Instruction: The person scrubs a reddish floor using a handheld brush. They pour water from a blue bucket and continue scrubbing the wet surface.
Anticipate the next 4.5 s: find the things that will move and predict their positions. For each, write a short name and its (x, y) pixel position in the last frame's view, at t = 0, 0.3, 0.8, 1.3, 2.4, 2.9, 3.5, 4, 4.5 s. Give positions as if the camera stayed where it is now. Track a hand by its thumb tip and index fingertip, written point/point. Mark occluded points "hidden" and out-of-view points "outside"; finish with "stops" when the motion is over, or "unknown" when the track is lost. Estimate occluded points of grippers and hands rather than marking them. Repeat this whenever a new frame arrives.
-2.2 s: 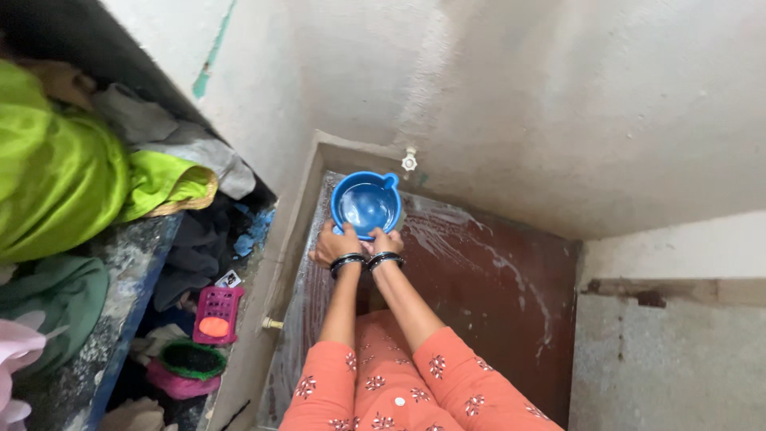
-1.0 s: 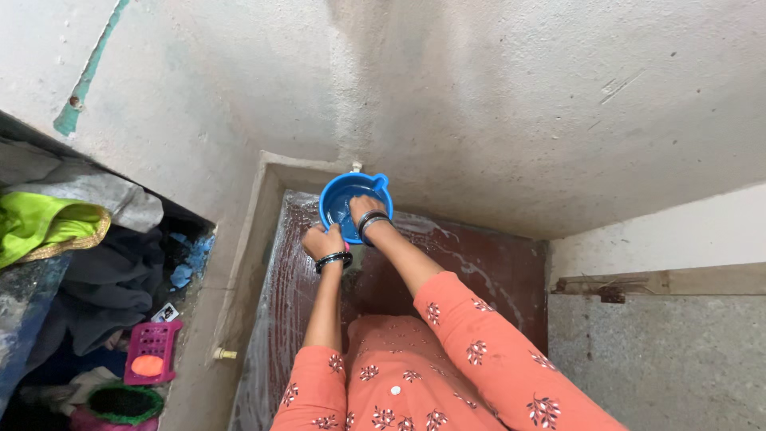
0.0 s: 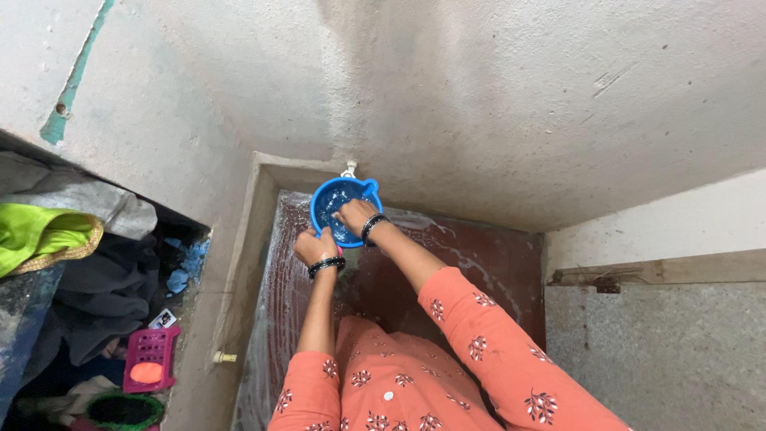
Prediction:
blue plastic mug: (345, 210) (344, 211) (343, 201) (361, 203) (365, 219) (358, 225) (279, 243) (233, 264) (206, 286)
pink-handled broom: (341, 255) (343, 253) (347, 249) (365, 248) (371, 270) (365, 270) (314, 280) (293, 278) (256, 275)
left hand: (327, 229)/(319, 236) (328, 228)/(319, 235) (331, 225)/(328, 234) (348, 221)/(338, 232) (367, 211)/(367, 211) (339, 228)/(302, 211) (288, 272)/(271, 260) (233, 296)/(218, 282) (218, 314)/(202, 306)
right hand: (336, 220)/(352, 223) (341, 224)/(349, 220) (344, 220)/(336, 226) (362, 227)/(358, 231) (370, 249)/(368, 252) (364, 250)/(362, 253) (301, 257)/(302, 254) (283, 239)/(278, 247) (250, 286)/(240, 264)

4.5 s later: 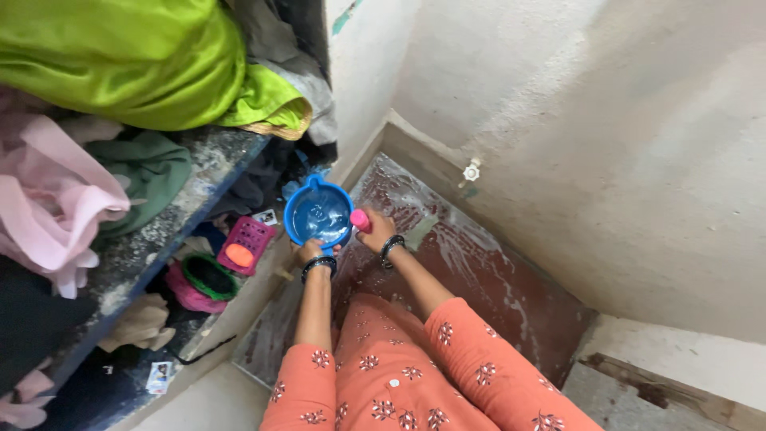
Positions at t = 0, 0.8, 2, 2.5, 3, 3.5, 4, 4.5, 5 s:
blue plastic mug: (320, 214) (287, 213) (301, 182) (317, 171) (338, 191) (331, 187) (299, 171) (301, 161) (301, 161)
pink-handled broom: (367, 227) (351, 215) (369, 207) (377, 202) (381, 198) (390, 195) (388, 194) (371, 215) (365, 238)
left hand: (320, 244)/(306, 229) (289, 238)/(275, 229) (298, 203)/(284, 192) (312, 187)/(293, 171) (318, 186)/(300, 174) (312, 195)/(300, 192) (295, 174)/(282, 175) (366, 208)/(371, 219) (370, 268)/(373, 273)
right hand: (358, 234)/(359, 211) (322, 198)/(323, 175) (353, 197)/(356, 192) (367, 209)/(369, 204) (370, 205)/(375, 185) (375, 199)/(375, 187) (382, 189)/(379, 181) (373, 224)/(368, 217) (354, 272)/(347, 275)

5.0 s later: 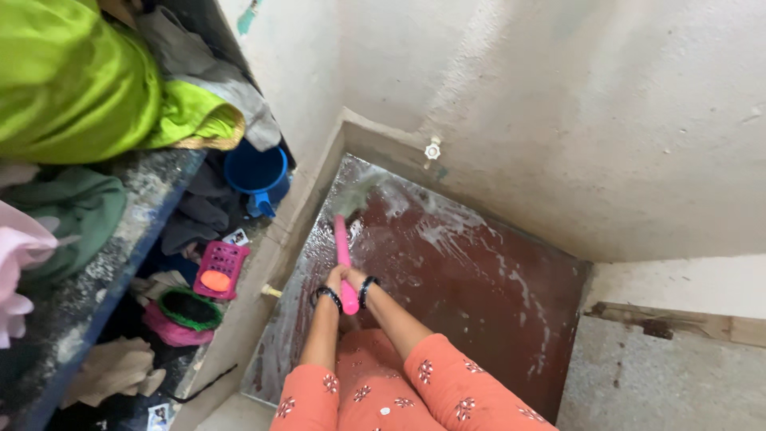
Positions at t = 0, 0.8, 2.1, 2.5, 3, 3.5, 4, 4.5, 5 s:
pink-handled broom: (341, 231) (442, 285) (440, 292) (493, 305) (505, 322) (495, 296) (539, 327) (456, 285) (489, 305)
left hand: (351, 259)/(356, 264) (439, 325)/(444, 328) (455, 335)/(461, 335) (507, 358)/(504, 355) (500, 362)/(509, 364) (502, 355)/(495, 354) (507, 363)/(496, 354) (475, 340)/(479, 344) (480, 345)/(477, 344)
right hand: (337, 267)/(331, 272) (431, 327)/(427, 313) (446, 343)/(442, 327) (493, 359)/(486, 345) (483, 366)/(490, 351) (496, 361)/(503, 345) (511, 372)/(511, 368) (463, 347)/(461, 334) (470, 349)/(469, 337)

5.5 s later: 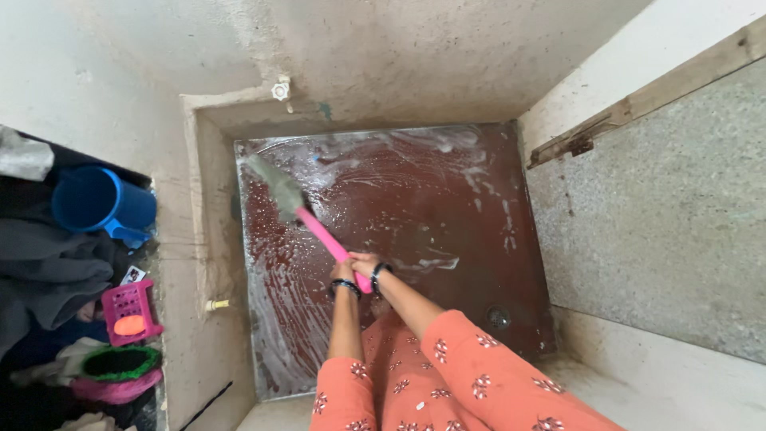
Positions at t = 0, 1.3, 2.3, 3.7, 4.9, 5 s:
pink-handled broom: (308, 219) (393, 201) (421, 200) (521, 186) (507, 180) (483, 182)
left hand: (351, 255)/(353, 252) (422, 251)/(420, 252) (457, 234)/(456, 243) (513, 218)/(501, 229) (499, 211)/(491, 220) (485, 216)/(479, 224)
right hand: (344, 261)/(341, 250) (417, 257)/(413, 240) (448, 246)/(440, 239) (505, 212)/(487, 217) (491, 210)/(481, 210) (471, 217)/(464, 217)

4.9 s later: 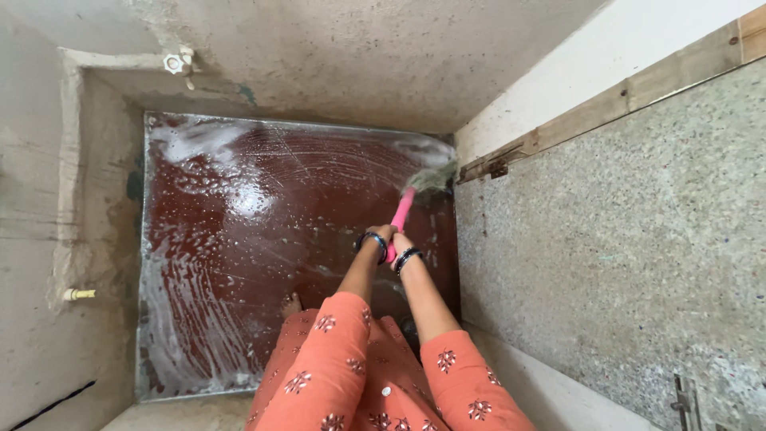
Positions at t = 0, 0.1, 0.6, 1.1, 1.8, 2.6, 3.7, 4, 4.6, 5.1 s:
pink-handled broom: (407, 200) (385, 199) (238, 206) (398, 192) (237, 196) (217, 216) (170, 194) (230, 200) (337, 186) (351, 191)
left hand: (395, 229)/(389, 237) (381, 233)/(377, 240) (294, 241)/(289, 245) (366, 197)/(364, 196) (244, 206)/(251, 199) (207, 232)/(212, 223) (157, 254)/(160, 247) (183, 240)/(182, 233) (318, 217)/(309, 210) (345, 208)/(341, 204)
right hand: (388, 227)/(380, 227) (368, 232)/(362, 231) (282, 244)/(272, 241) (381, 212)/(384, 214) (279, 232)/(279, 232) (242, 272)/(233, 249) (177, 228)/(185, 232) (203, 241)/(207, 241) (346, 223)/(345, 223) (357, 243)/(360, 231)

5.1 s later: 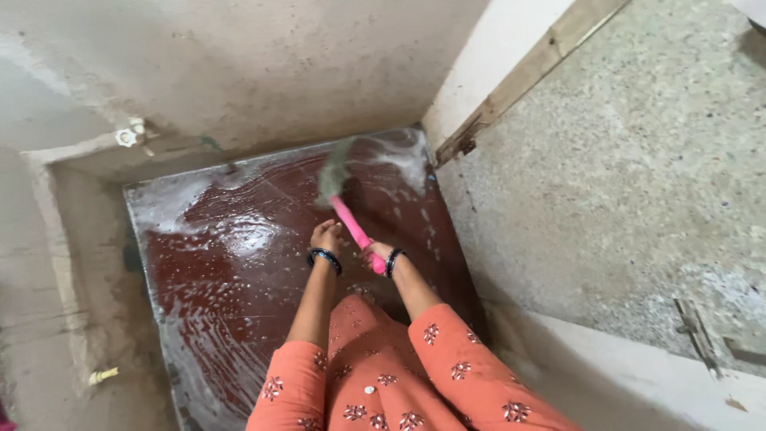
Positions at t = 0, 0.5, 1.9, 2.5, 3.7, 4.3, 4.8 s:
pink-handled broom: (339, 205) (395, 191) (392, 191) (392, 182) (327, 203) (281, 222) (344, 217)
left hand: (339, 223)/(334, 219) (349, 220)/(348, 216) (356, 217)/(356, 211) (350, 212)/(350, 208) (302, 233)/(300, 229) (324, 250)/(323, 253) (345, 256)/(351, 259)
right hand: (359, 252)/(359, 240) (397, 224)/(398, 226) (375, 213)/(375, 215) (400, 223)/(399, 220) (312, 241)/(320, 242) (308, 251)/(302, 256) (332, 259)/(332, 255)

